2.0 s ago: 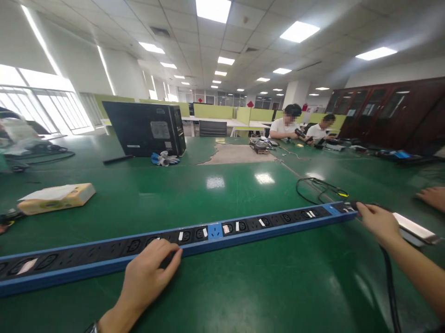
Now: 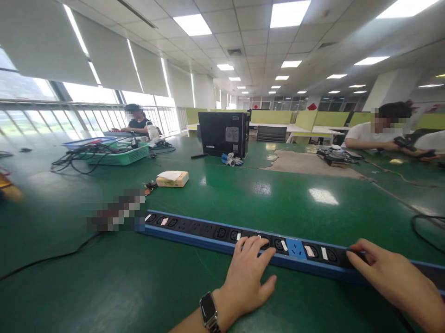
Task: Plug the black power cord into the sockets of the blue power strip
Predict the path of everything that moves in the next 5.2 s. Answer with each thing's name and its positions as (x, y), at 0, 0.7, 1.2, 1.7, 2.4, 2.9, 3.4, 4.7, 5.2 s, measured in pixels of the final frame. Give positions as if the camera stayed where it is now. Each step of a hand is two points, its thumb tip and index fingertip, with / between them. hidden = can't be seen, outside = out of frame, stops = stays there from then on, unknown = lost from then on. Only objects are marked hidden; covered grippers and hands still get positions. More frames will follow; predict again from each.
black power cord with plug: (403, 317) (401, 319) (402, 326) (391, 313) (386, 301) (384, 297) (378, 292) (394, 301) (392, 304)
left hand: (278, 281)/(279, 254) (277, 279)/(279, 248) (267, 277)/(278, 247) (264, 273)/(277, 246) (269, 277)/(282, 248) (274, 275)/(282, 248) (306, 256)/(294, 238) (304, 253)/(293, 233) (305, 253)/(294, 233)
right hand: (347, 253)/(351, 256) (347, 252)/(352, 259) (347, 251)/(350, 257) (344, 247)/(347, 255) (346, 250)/(368, 266) (345, 250)/(366, 265) (342, 252)/(367, 264) (346, 243)/(347, 249) (342, 245)/(348, 251)

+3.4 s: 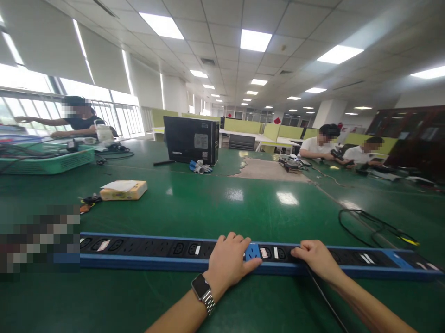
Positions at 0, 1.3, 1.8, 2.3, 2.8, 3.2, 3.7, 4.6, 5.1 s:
black power cord with plug: (314, 280) (324, 285) (323, 289) (384, 239) (296, 274) (278, 272) (272, 274) (262, 286) (266, 289)
left hand: (260, 260)/(252, 244) (259, 257)/(252, 239) (259, 258)/(252, 239) (259, 258)/(251, 240) (243, 269)/(237, 241) (226, 273)/(224, 242) (224, 273)/(225, 242) (223, 270)/(224, 242) (223, 269)/(224, 241)
right hand: (290, 250)/(307, 257) (292, 241)/(294, 247) (290, 244)/(295, 248) (316, 193)/(326, 200) (265, 229)/(266, 240) (256, 237)/(257, 246) (253, 238)/(256, 247) (249, 241)/(251, 246) (250, 242)/(252, 248)

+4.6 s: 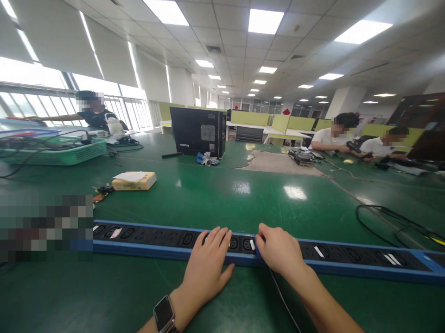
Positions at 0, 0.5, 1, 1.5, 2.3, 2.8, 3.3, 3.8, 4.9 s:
black power cord with plug: (275, 280) (278, 283) (301, 280) (273, 282) (228, 276) (218, 273) (217, 275) (219, 283) (185, 261)
left hand: (234, 261)/(234, 233) (233, 261)/(234, 233) (236, 254)/(234, 232) (252, 296)/(240, 301) (231, 309)/(224, 313) (200, 241)/(198, 252) (206, 232)/(209, 231) (228, 233)/(217, 235) (208, 186)/(192, 203)
right hand: (260, 234)/(262, 239) (261, 235)/(263, 241) (274, 224)/(269, 226) (248, 228)/(243, 231) (222, 230)/(220, 234) (217, 231)/(216, 235) (214, 230)/(216, 234) (250, 250)/(253, 269) (242, 251)/(247, 232)

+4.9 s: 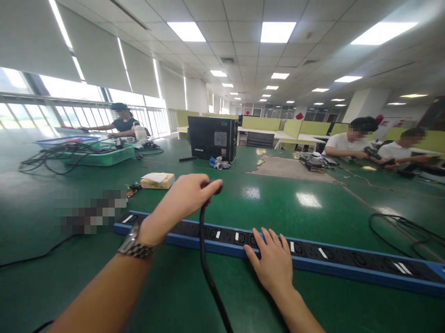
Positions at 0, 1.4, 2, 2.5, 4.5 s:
black power cord with plug: (202, 242) hidden (126, 256) hidden (136, 216)

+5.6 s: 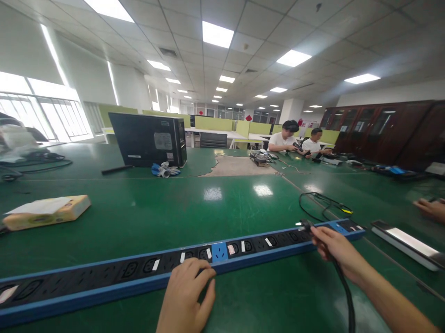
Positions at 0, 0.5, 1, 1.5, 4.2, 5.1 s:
black power cord with plug: (339, 269) (369, 277) (394, 283) (384, 271) (363, 255) hidden
left hand: (212, 284)/(217, 279) (208, 279)/(212, 255) (207, 281)/(213, 255) (207, 281)/(213, 255) (200, 282)/(213, 254) (203, 281)/(215, 254)

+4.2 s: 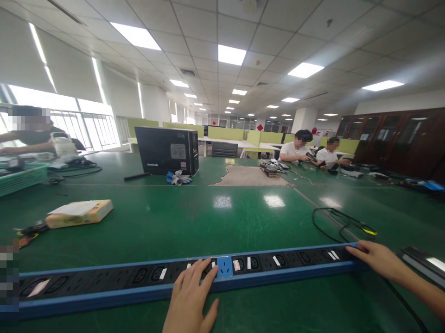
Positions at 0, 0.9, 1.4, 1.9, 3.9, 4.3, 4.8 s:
black power cord with plug: (391, 287) hidden hidden (386, 284) (363, 257) (333, 293) (304, 291)
left hand: (205, 295)/(219, 267) (207, 295)/(220, 267) (207, 295)/(220, 267) (207, 296)/(220, 268) (206, 301)/(223, 268) (208, 304)/(223, 268) (208, 307)/(223, 269)

